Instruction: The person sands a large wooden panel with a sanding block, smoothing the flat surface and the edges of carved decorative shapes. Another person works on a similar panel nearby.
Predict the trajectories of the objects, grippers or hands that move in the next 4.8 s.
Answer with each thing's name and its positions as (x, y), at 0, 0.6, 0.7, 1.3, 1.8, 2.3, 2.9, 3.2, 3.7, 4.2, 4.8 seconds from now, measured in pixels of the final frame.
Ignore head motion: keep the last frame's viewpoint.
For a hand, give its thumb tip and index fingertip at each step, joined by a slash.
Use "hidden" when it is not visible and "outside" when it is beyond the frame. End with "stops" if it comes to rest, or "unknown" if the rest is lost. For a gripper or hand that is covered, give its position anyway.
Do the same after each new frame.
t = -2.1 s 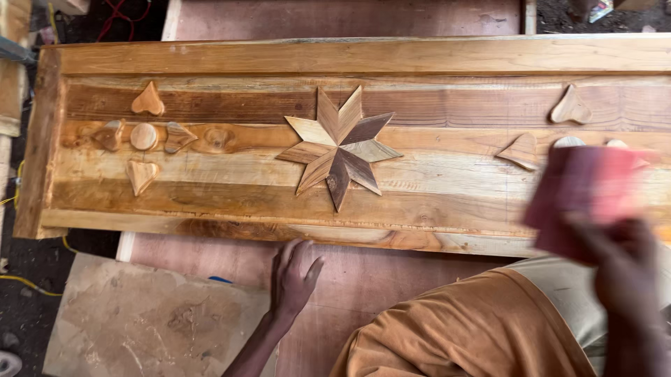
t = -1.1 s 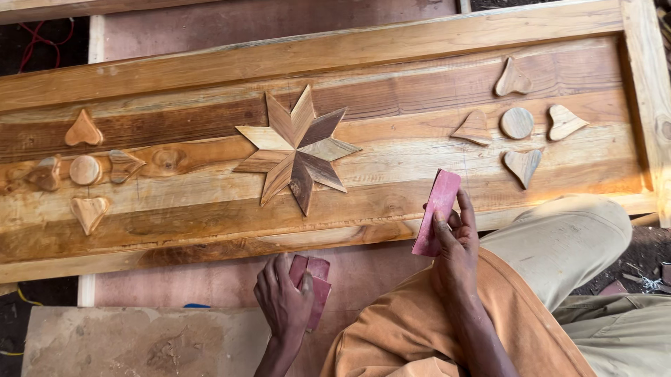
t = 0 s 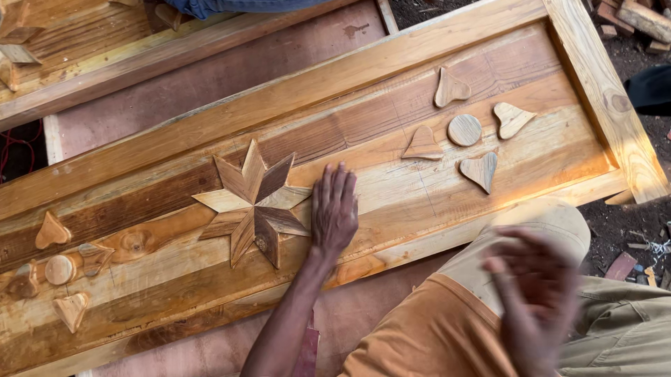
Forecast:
pink sandpaper piece: (364, 198) (351, 150) (376, 95) (417, 84) (411, 96) (383, 109) (390, 105) (302, 147) (316, 140) (374, 110) (354, 113)
left hand: (354, 195)/(347, 170) (392, 180)/(362, 140) (412, 139)/(383, 95) (442, 137)/(418, 91) (426, 141)/(411, 103) (406, 153)/(390, 106) (423, 138)/(389, 101) (354, 158)/(312, 129) (368, 154)/(326, 125) (411, 137)/(379, 101) (392, 134)/(358, 104)
right hand: (502, 269)/(526, 244) (634, 214)/(639, 207) (626, 207)/(640, 196) (607, 210)/(635, 180) (565, 230)/(582, 205) (559, 237)/(572, 210) (545, 251)/(566, 210) (550, 251)/(569, 211) (543, 251)/(564, 212) (538, 255)/(557, 216) (532, 255)/(553, 213)

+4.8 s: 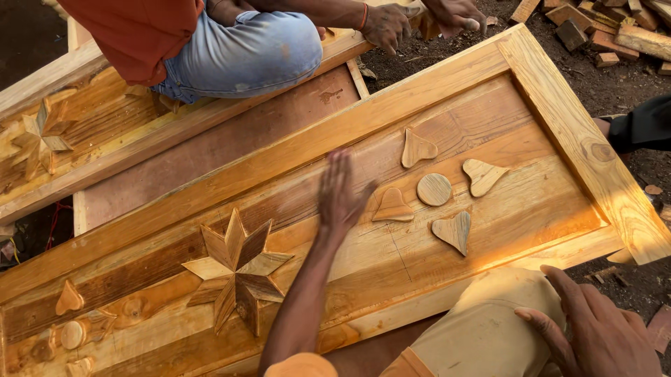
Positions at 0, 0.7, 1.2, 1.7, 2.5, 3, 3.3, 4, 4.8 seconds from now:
pink sandpaper piece: (338, 164) (324, 245) (325, 260) (348, 229) (378, 154) (355, 191) (363, 196) (372, 184) (357, 224)
left hand: (375, 183)/(343, 153) (365, 274)/(330, 227) (370, 295)/(335, 243) (375, 269)/(360, 212) (406, 192)/(386, 152) (373, 221)/(364, 186) (382, 217)/(377, 186) (392, 212)/(382, 177) (379, 251)/(367, 211)
right hand: (531, 318)/(556, 267) (524, 323)/(547, 270) (525, 321)/(548, 270) (521, 308)/(542, 263) (523, 300)/(546, 248) (524, 301)/(545, 253) (527, 294)/(548, 249) (515, 306)/(530, 257) (529, 302)/(553, 256)

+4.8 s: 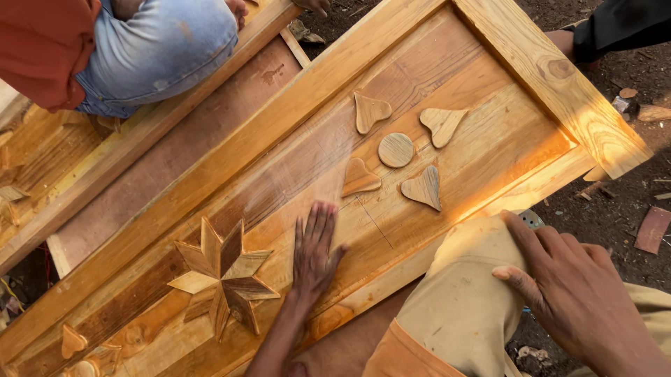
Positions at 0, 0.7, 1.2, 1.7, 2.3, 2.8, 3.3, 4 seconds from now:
pink sandpaper piece: (324, 215) (311, 226) (284, 212) (286, 178) (320, 169) (328, 156) (337, 120) (326, 168)
left hand: (351, 238)/(333, 199) (337, 250)/(319, 209) (320, 231)/(288, 192) (335, 205)/(298, 164) (355, 199)/(327, 151) (365, 188)/(336, 146) (369, 153)/(341, 116) (363, 202)/(334, 157)
right hand: (499, 267)/(518, 214) (499, 277)/(519, 222) (499, 273)/(522, 211) (499, 278)/(524, 216) (495, 282)/(519, 220) (492, 285)/(516, 222) (495, 279)/(517, 214) (504, 267)/(523, 212)

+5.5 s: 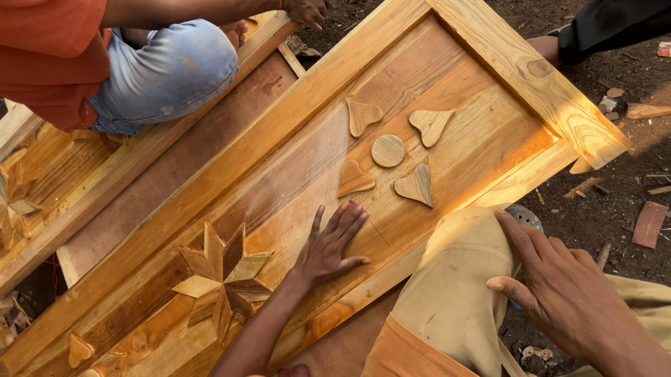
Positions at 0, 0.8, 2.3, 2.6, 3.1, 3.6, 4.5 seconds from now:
pink sandpaper piece: (349, 218) (343, 209) (364, 205) (330, 216) (382, 203) (336, 209) (365, 221)
left hand: (368, 261)/(362, 212) (337, 231)/(355, 215) (351, 233)/(366, 210) (331, 245)/(339, 216) (373, 239)/(386, 208) (347, 244)/(347, 210) (373, 255)/(375, 218)
right hand: (491, 275)/(508, 215) (486, 275)/(509, 214) (503, 285)/(516, 219) (506, 279)/(516, 202) (497, 258)/(509, 198) (498, 268)/(508, 205) (494, 271)/(512, 210)

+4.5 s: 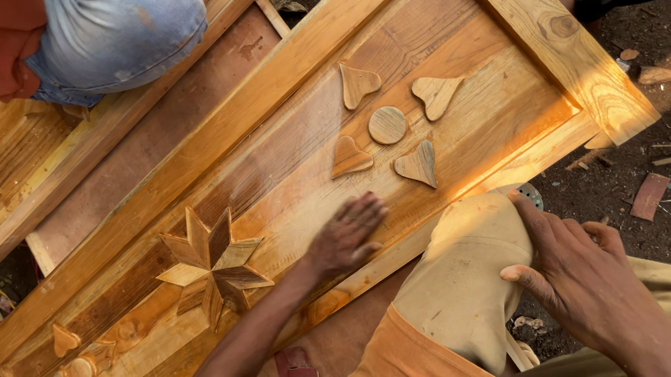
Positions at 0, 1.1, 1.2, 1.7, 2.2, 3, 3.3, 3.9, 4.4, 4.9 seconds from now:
pink sandpaper piece: (366, 209) (410, 220) (366, 244) (381, 235) (386, 210) (272, 199) (325, 212) (302, 156) (312, 180) (308, 216)
left hand: (375, 246)/(377, 207) (408, 276)/(410, 225) (379, 295)/(381, 242) (390, 288)/(392, 238) (394, 262)/(393, 213) (302, 219)/(277, 187) (356, 228)/(318, 192) (346, 177)/(301, 140) (336, 201)/(316, 164) (329, 233)/(317, 199)
right hand: (506, 267)/(527, 201) (517, 273)/(534, 207) (522, 271)/(538, 206) (533, 268)/(545, 200) (526, 271)/(540, 206) (524, 275)/(535, 206) (519, 267)/(537, 203) (519, 265)/(532, 210) stops

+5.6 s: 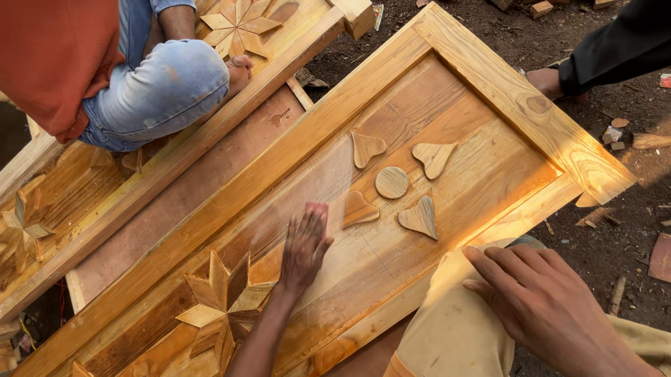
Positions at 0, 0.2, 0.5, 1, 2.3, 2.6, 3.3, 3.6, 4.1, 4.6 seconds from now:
pink sandpaper piece: (315, 222) (325, 148) (283, 235) (320, 186) (316, 201) (311, 258) (258, 227) (294, 288) (304, 212) (317, 220)
left hand: (330, 236)/(322, 210) (342, 166)/(331, 142) (305, 246)/(288, 219) (342, 214)/(326, 178) (341, 228)/(323, 193) (336, 282)/(316, 246) (296, 240)/(264, 220) (330, 298)/(293, 269) (347, 236)/(310, 198) (357, 240)/(323, 208)
right hand: (488, 294)/(480, 252) (473, 285)/(477, 236) (476, 297)/(483, 240) (476, 302)/(484, 245) (472, 301)/(476, 237) (471, 313)/(477, 244) (481, 314)/(488, 246) (481, 315)/(488, 244) (478, 303)/(489, 236) (474, 305)/(480, 232)

